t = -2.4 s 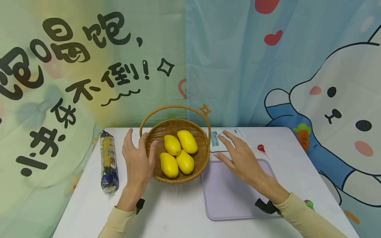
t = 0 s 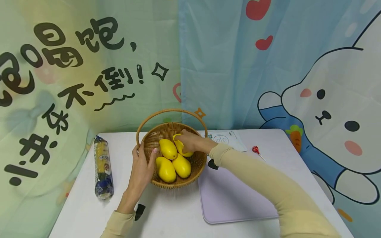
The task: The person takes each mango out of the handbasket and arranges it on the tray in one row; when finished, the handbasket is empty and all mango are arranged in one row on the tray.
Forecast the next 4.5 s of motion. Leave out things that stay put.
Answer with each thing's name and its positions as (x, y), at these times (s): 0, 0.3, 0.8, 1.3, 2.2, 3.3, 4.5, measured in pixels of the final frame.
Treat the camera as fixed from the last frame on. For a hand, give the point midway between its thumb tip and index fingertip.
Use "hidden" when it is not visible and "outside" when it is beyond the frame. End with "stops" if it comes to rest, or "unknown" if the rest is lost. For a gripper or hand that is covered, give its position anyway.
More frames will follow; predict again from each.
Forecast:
yellow mango: (183, 145) (181, 145) (181, 145) (181, 142) (203, 145) (215, 187) (213, 188)
right hand: (183, 145) (181, 147) (181, 148) (181, 144) (203, 147) (214, 184) (204, 159)

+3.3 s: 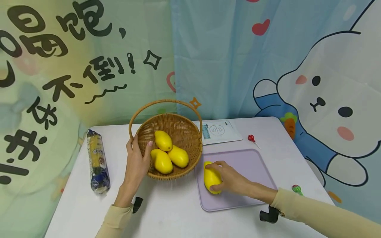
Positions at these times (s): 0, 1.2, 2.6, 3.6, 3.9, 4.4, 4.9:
yellow mango: (164, 141) (164, 141) (164, 141) (163, 142) (163, 140) (165, 134) (189, 138)
right hand: (211, 175) (201, 150) (162, 129) (162, 139) (161, 137) (164, 134) (189, 139)

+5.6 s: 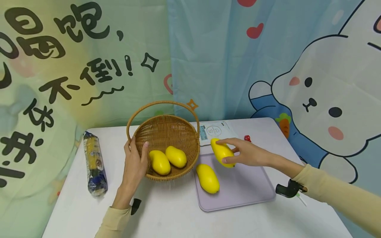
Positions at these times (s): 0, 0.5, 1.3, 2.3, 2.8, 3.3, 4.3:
yellow mango: (223, 153) (224, 168) (223, 172) stops
right hand: (223, 151) (224, 165) (222, 169) (217, 136) (193, 127) (169, 127) (172, 149)

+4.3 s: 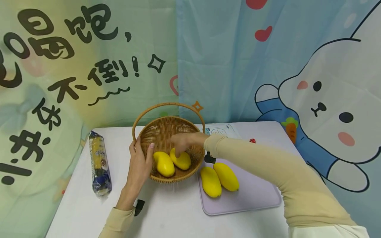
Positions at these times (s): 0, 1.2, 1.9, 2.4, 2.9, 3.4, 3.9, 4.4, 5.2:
yellow mango: (180, 159) (181, 156) (189, 146) (220, 146) (251, 148) (249, 162) (247, 171) (245, 172) (245, 175)
right hand: (176, 151) (180, 155) (188, 146) (218, 145) (246, 146) (245, 159) (242, 167) (242, 168) (241, 159)

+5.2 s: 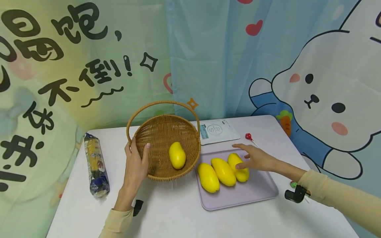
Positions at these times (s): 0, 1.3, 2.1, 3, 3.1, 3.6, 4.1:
right hand: (236, 155) (182, 133) (167, 135) (171, 154) (171, 155) (173, 158) (171, 155)

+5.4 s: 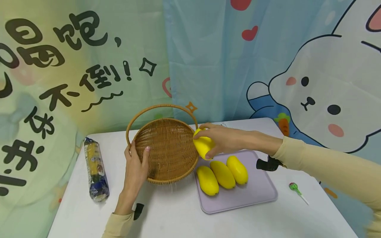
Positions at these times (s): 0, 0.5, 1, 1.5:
yellow mango: (204, 144) (243, 143) (260, 145) hidden
right hand: (204, 149) (240, 147) (257, 149) unknown

